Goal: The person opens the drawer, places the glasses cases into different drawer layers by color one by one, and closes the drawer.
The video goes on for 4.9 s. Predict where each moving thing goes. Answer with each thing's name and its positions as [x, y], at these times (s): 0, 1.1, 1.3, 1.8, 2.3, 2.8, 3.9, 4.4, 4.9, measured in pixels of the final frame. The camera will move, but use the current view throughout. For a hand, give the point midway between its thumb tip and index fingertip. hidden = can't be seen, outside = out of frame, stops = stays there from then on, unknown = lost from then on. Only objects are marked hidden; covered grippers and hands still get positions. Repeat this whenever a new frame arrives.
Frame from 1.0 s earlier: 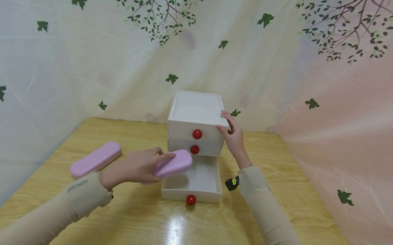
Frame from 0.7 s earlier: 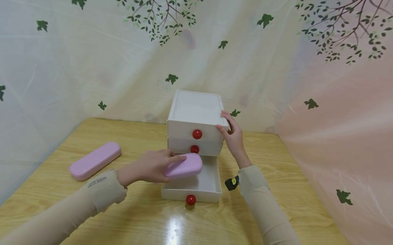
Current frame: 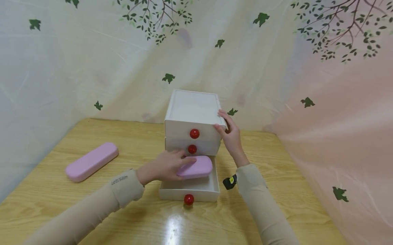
left hand: [191, 170] [192, 168] [192, 167] [192, 163] [190, 163] [187, 166] [160, 161] [126, 158] [112, 156]

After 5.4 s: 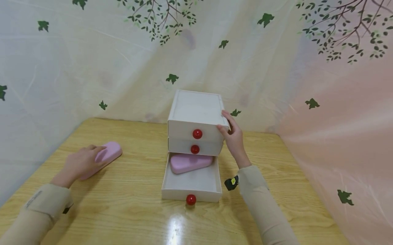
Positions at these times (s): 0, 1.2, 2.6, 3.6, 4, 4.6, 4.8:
pink glasses case: [98, 159] [100, 161] [165, 166] [194, 171] [193, 175] stops
left hand: [107, 154] [103, 160] [165, 169] [195, 174] stops

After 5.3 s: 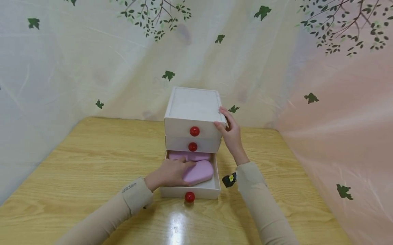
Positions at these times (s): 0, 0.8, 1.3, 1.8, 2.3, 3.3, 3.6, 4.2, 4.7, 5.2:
white drawer with red knob: [190, 180] [190, 180] [190, 180] [190, 180] [190, 180] [190, 180] [190, 179] [190, 175] [192, 168] [192, 164]
left hand: [194, 175] [190, 171] [190, 182] [190, 196] [189, 203] [192, 202] [193, 200] [193, 194] [195, 184] [194, 176]

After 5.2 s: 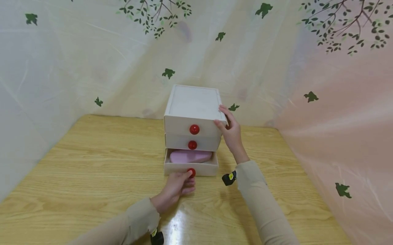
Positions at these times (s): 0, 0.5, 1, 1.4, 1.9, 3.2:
left hand: [194, 174] [193, 167] [193, 163] stops

